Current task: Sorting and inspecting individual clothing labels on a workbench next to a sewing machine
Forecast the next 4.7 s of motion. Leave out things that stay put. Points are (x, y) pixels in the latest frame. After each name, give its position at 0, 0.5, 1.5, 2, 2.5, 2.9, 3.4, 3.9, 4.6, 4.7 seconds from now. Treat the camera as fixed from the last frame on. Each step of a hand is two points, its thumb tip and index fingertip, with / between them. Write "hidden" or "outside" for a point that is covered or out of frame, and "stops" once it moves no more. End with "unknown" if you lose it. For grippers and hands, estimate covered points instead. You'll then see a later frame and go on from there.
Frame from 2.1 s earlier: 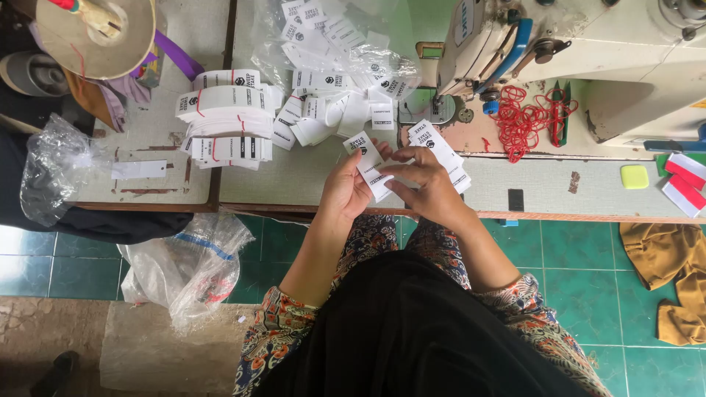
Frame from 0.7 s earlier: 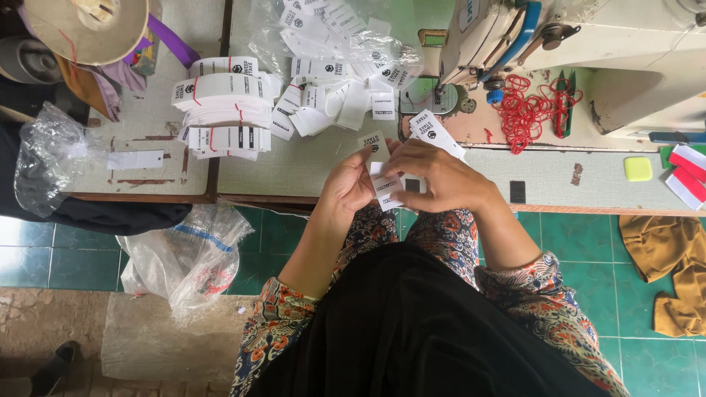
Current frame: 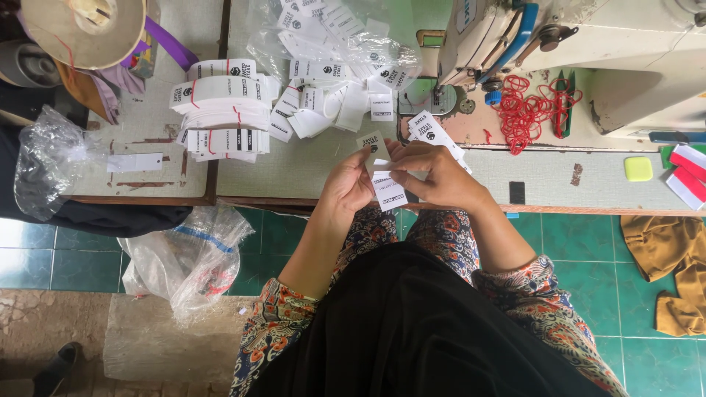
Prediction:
white printed clothing label: (382, 173) (388, 169) (421, 139) (445, 148) stops
small stack of white labels: hidden hidden hidden (343, 97) (363, 102) (382, 173) (375, 180) (369, 179) (363, 173) (364, 172)
left hand: (371, 148)/(389, 141) (376, 152)/(385, 142) (349, 145)/(344, 132) (334, 154)/(332, 142) (326, 149)/(329, 133) (381, 167)/(359, 123) (386, 168)/(377, 180) (359, 154)/(388, 168) (351, 156)/(378, 179) (349, 156)/(376, 176)
right hand: (390, 174)/(387, 180) (392, 171)/(400, 140) (411, 145)/(421, 120) (326, 117)/(339, 109) (369, 94)/(361, 95) (367, 171)/(355, 158) (384, 157)/(381, 138) (375, 154)/(373, 126) (371, 155)/(368, 130) (369, 156)/(365, 133)

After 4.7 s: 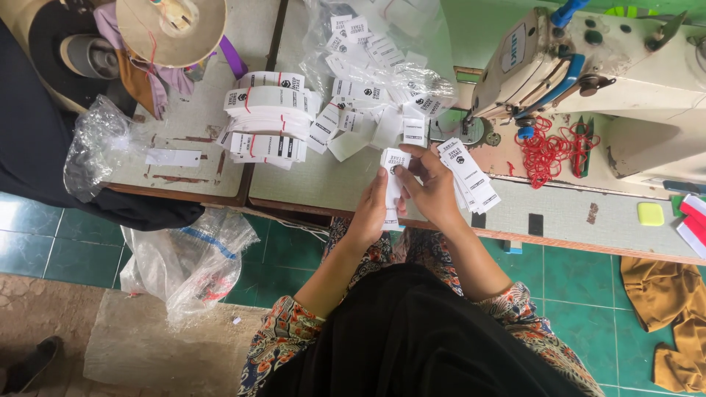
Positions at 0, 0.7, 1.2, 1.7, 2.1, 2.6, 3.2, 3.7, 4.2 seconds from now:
small stack of white labels: (393, 187) (389, 183) (408, 191) (418, 182) (407, 178) (411, 170) (405, 171) stops
white printed clothing label: hidden hidden hidden (479, 156) (463, 170) (474, 173) (474, 173) hidden hidden
white printed clothing label: hidden hidden hidden hidden hidden hidden hidden (463, 169) (478, 176)
left hand: (382, 170)/(403, 192) (375, 164)/(402, 188) (396, 166)/(418, 184) (414, 163)/(428, 169) (402, 160)/(414, 156) (404, 155)/(415, 154) (405, 157)/(415, 162) (395, 158)/(407, 159) (394, 161)/(404, 160)
right hand: (399, 173)/(399, 151) (390, 167)/(395, 145) (413, 174)/(415, 163) (484, 147)/(479, 158) (470, 160)/(466, 145) (419, 177)/(426, 160) (414, 186)/(417, 166) (468, 170)/(473, 155) (418, 169)/(421, 152)

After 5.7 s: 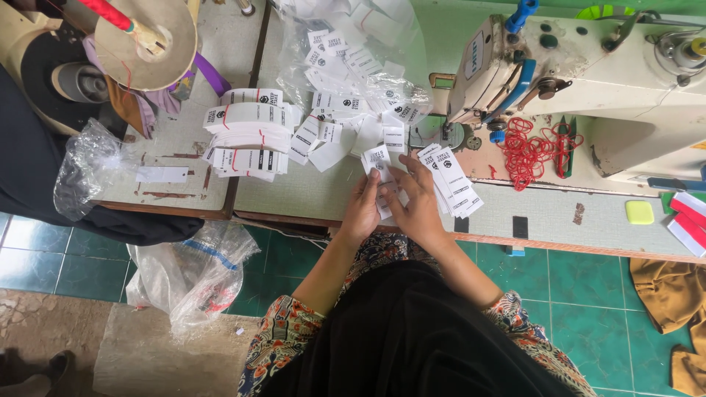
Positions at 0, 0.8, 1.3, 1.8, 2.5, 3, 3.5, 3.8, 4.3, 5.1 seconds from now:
white printed clothing label: hidden (436, 170) (433, 166) (444, 178) (444, 169) (454, 179) (454, 179) hidden hidden hidden
white printed clothing label: hidden hidden hidden hidden hidden hidden hidden (439, 170) (442, 172) (452, 179)
right hand: (385, 189)/(391, 174) (424, 193)/(454, 149) (429, 180)/(438, 147) (430, 181)/(429, 151) (441, 182)/(449, 153) (382, 186)/(394, 163) (397, 176)/(395, 178) (449, 165)/(448, 160) (431, 173)/(433, 158) (391, 189)/(393, 168)

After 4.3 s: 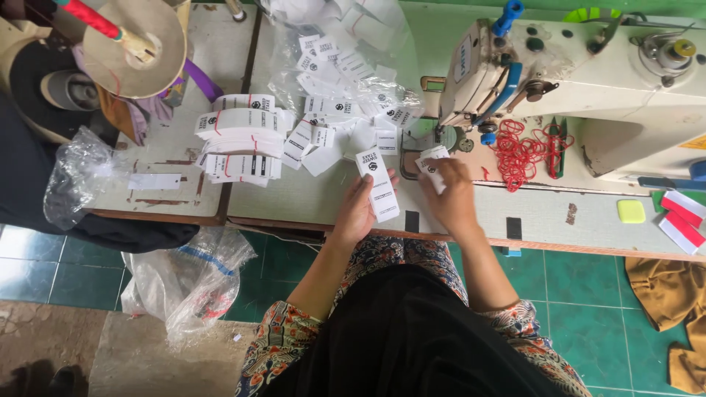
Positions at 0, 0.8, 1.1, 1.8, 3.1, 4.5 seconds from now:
white printed clothing label: hidden hidden hidden (434, 172) (446, 182) (446, 182)
right hand: (424, 175)/(426, 160) (384, 191)/(386, 171) (392, 179)/(392, 177) (422, 185)/(448, 146) (390, 180)/(389, 179) (380, 193)/(394, 166)

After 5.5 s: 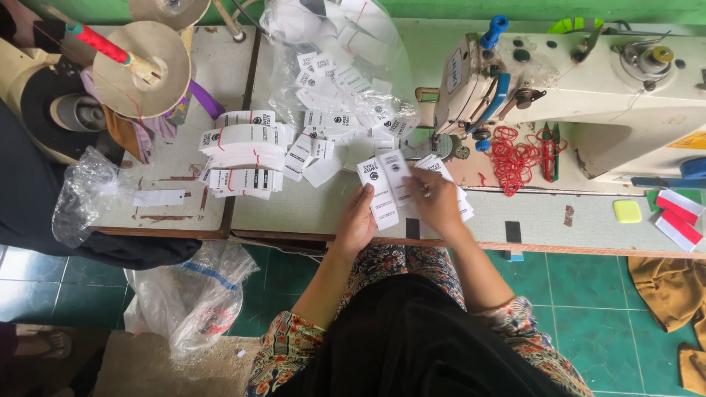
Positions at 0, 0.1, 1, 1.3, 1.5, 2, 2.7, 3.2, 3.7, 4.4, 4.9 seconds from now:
white printed clothing label: (399, 180) (413, 177) (447, 189) (447, 189) (447, 189) hidden hidden hidden hidden hidden hidden
white printed clothing label: hidden hidden hidden hidden hidden (412, 182) (425, 174) (420, 176) (444, 189) stops
right hand: (404, 183)/(404, 173) (420, 181)/(420, 169) (381, 198)/(389, 175) (382, 199)/(388, 173) (384, 197)/(386, 177) (422, 181)/(421, 174) (425, 186)/(436, 155) (418, 182)/(426, 154) (380, 199)/(388, 176) (393, 186)/(394, 184) (405, 183)/(403, 177)

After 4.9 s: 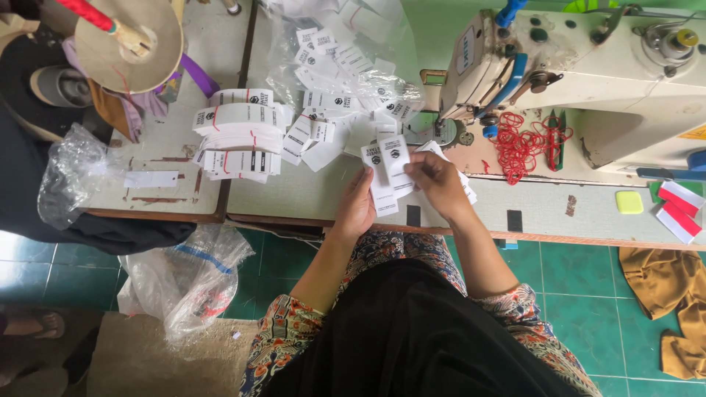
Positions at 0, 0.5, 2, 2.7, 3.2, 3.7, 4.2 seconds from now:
white printed clothing label: (398, 167) (385, 170) (418, 162) (451, 178) (451, 178) hidden hidden
white printed clothing label: hidden hidden hidden hidden hidden (443, 170) (429, 163)
right hand: (406, 169)/(404, 163) (388, 170)/(387, 156) (419, 166)/(415, 161) (383, 182)/(390, 158) (381, 185)/(386, 166) (451, 162)/(451, 154) (427, 175)/(442, 142)

